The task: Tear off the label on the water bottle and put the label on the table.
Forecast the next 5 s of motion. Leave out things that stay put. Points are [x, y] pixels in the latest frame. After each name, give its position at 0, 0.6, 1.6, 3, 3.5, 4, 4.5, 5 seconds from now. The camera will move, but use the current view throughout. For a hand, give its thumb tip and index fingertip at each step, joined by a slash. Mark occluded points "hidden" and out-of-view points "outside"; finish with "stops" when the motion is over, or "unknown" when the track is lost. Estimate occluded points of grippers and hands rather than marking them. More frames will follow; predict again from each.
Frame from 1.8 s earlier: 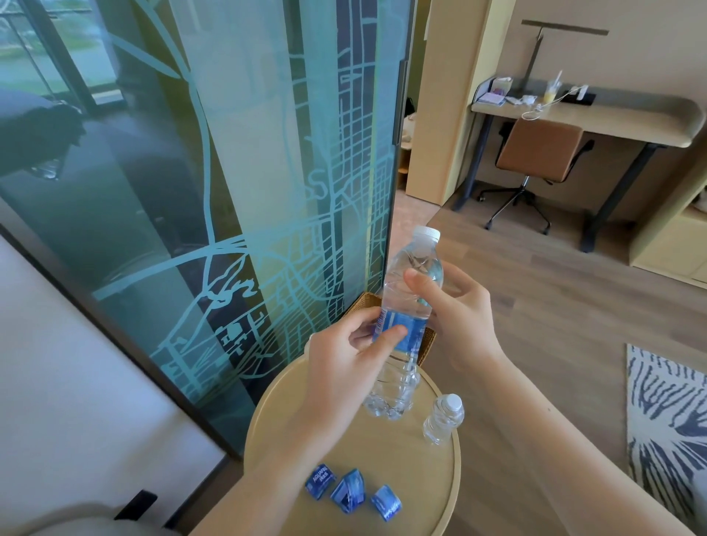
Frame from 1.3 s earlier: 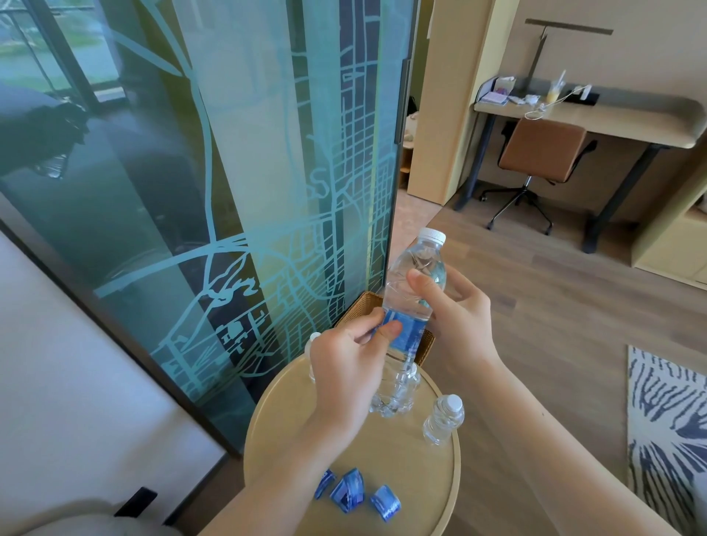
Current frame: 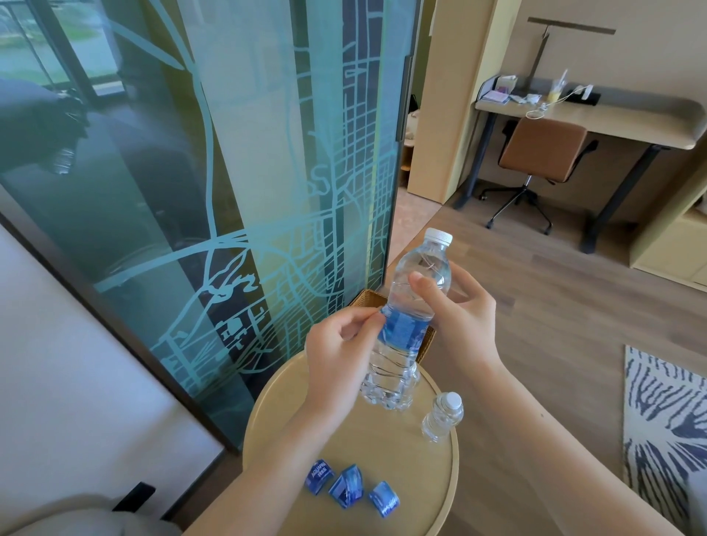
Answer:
blue plastic bottle label: [402, 329] [394, 326] [383, 324] [396, 315] [392, 313] [396, 328] [393, 319] [392, 320]
left hand: [378, 316]/[388, 313] [358, 313]/[368, 311] [344, 306]/[350, 306] [370, 316]/[369, 312] [353, 303]/[358, 308] [370, 310]/[374, 312] [362, 314]/[358, 306] [340, 305]/[340, 304]
right hand: [413, 279]/[423, 262] [405, 278]/[415, 253] [419, 271]/[406, 254] [418, 262]/[414, 244] [425, 263]/[413, 249] [416, 262]/[394, 253] [424, 263]/[405, 253] [423, 265]/[408, 251]

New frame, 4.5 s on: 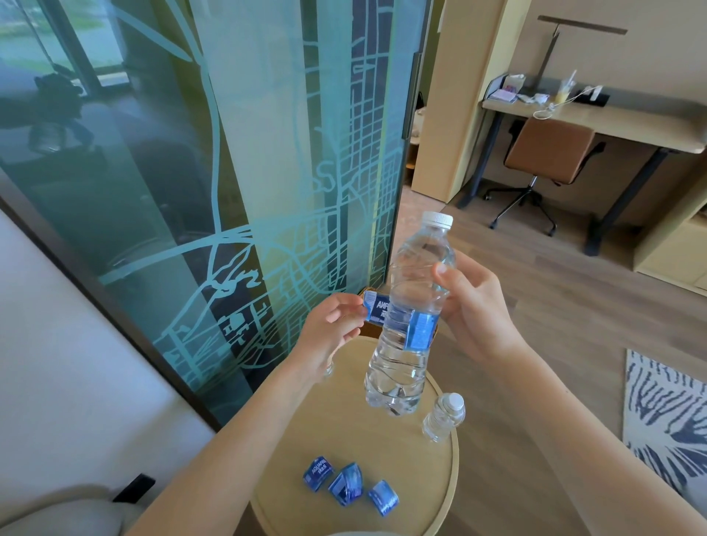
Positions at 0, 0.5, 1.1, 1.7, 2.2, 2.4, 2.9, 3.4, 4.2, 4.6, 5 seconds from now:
clear water bottle with white cap: [411, 315] [411, 314] [412, 302] [411, 299] [398, 296] [400, 296] [397, 296] [381, 292] [373, 289] stops
blue plastic bottle label: [400, 319] [399, 321] [405, 314] [407, 314] [394, 312] [394, 310] [396, 311] [395, 306] [387, 301] [391, 311] [392, 304]
left hand: [367, 313]/[363, 305] [345, 304]/[346, 303] [407, 356]/[392, 321] [417, 363]/[407, 334] [399, 355]/[396, 326] [400, 354]/[395, 325] [401, 354]/[399, 326] [389, 348]/[387, 323] [383, 342]/[380, 319] stops
right hand: [434, 264]/[414, 254] [432, 266]/[417, 251] [431, 255]/[423, 237] [426, 253]/[421, 239] [427, 275]/[413, 232] [424, 280]/[419, 231] [418, 295]/[424, 251] [426, 295]/[415, 284] [406, 298]/[405, 297] [407, 310]/[405, 312] [393, 304]/[391, 294]

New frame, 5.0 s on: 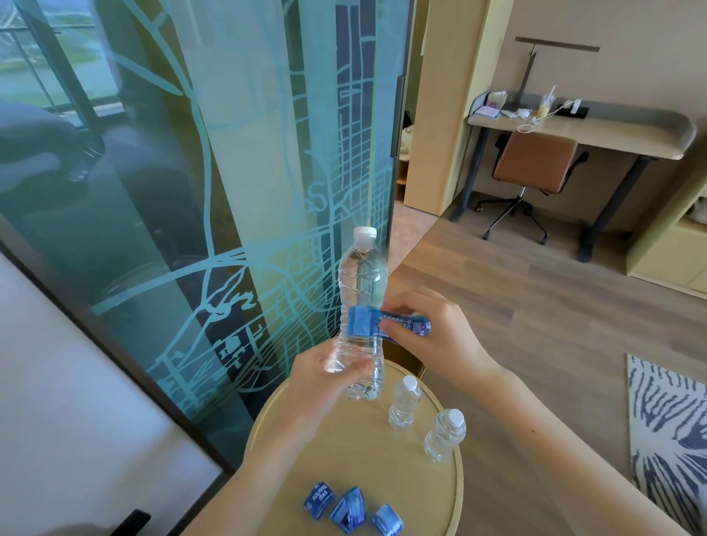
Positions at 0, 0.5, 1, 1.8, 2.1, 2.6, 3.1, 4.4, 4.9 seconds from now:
clear water bottle with white cap: [362, 313] [360, 315] [362, 317] [346, 317] [343, 324] [324, 357] [329, 390] [344, 391] [345, 393]
blue plastic bottle label: [383, 323] [372, 330] [362, 334] [390, 343] [400, 365] [398, 438] [405, 504] [387, 483] [387, 483]
left hand: [374, 360]/[368, 339] [370, 361]/[365, 343] [370, 363]/[368, 345] [362, 366]/[355, 343] [354, 375]/[348, 355] [331, 405]/[331, 386] [332, 435]/[333, 425] [355, 421]/[346, 404] [354, 421]/[348, 405]
right hand: [384, 323]/[382, 313] [380, 329]/[381, 328] [383, 329]/[383, 333] [399, 334]/[394, 333] [408, 347]/[403, 347] [406, 427]/[403, 426] [406, 484]/[404, 480] [376, 455]/[379, 444] [377, 452]/[381, 443]

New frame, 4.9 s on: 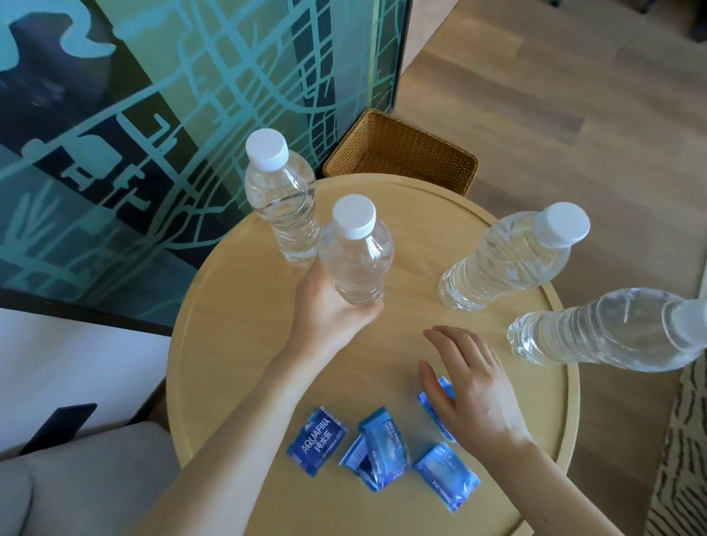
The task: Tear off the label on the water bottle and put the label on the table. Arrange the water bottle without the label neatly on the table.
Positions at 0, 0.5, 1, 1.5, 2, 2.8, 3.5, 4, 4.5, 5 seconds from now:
clear water bottle with white cap: [356, 252] [364, 267] [363, 273] [363, 273] [363, 273] [363, 273] [365, 270] [389, 193] [402, 160] [401, 166]
clear water bottle with white cap: [283, 197] [283, 197] [283, 197] [283, 197] [283, 197] [283, 197] [299, 206] [326, 162] [349, 167] [335, 127]
left hand: [375, 301]/[361, 272] [383, 314]/[354, 261] [310, 457]/[302, 420] unknown
right hand: [428, 360]/[431, 338] [427, 361]/[431, 339] [515, 476]/[498, 416] outside outside [244, 309]/[467, 117] [326, 287]/[380, 234] [353, 206]/[401, 158] [376, 171]/[411, 131] [389, 113]/[454, 63]

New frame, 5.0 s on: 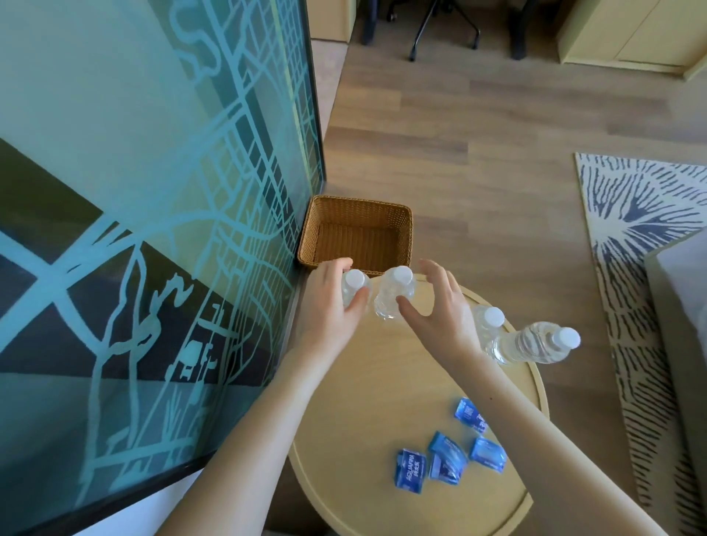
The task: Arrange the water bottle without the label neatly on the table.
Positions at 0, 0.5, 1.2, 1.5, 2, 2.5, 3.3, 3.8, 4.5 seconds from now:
clear water bottle with white cap: [486, 327] [486, 327] [486, 327] [486, 327] [486, 327] [476, 321] [390, 353] [363, 334] [358, 336]
clear water bottle with white cap: [536, 344] [536, 344] [536, 344] [536, 344] [536, 344] [533, 342] [445, 343] [405, 332] [403, 329]
left hand: [365, 290]/[349, 265] [371, 455]/[362, 423] [439, 480]/[427, 448] [504, 448]/[486, 420] [524, 346]/[487, 287] [494, 342]/[469, 304] [408, 370]/[383, 334] [378, 349]/[359, 315] [377, 349]/[351, 310]
right hand: [400, 301]/[419, 267] [451, 456]/[461, 424] [541, 492]/[553, 456] [605, 449]/[616, 415] [562, 371]/[586, 300] [535, 363]/[539, 324] [443, 363]/[445, 324] [400, 350]/[402, 314] [398, 349]/[407, 303]

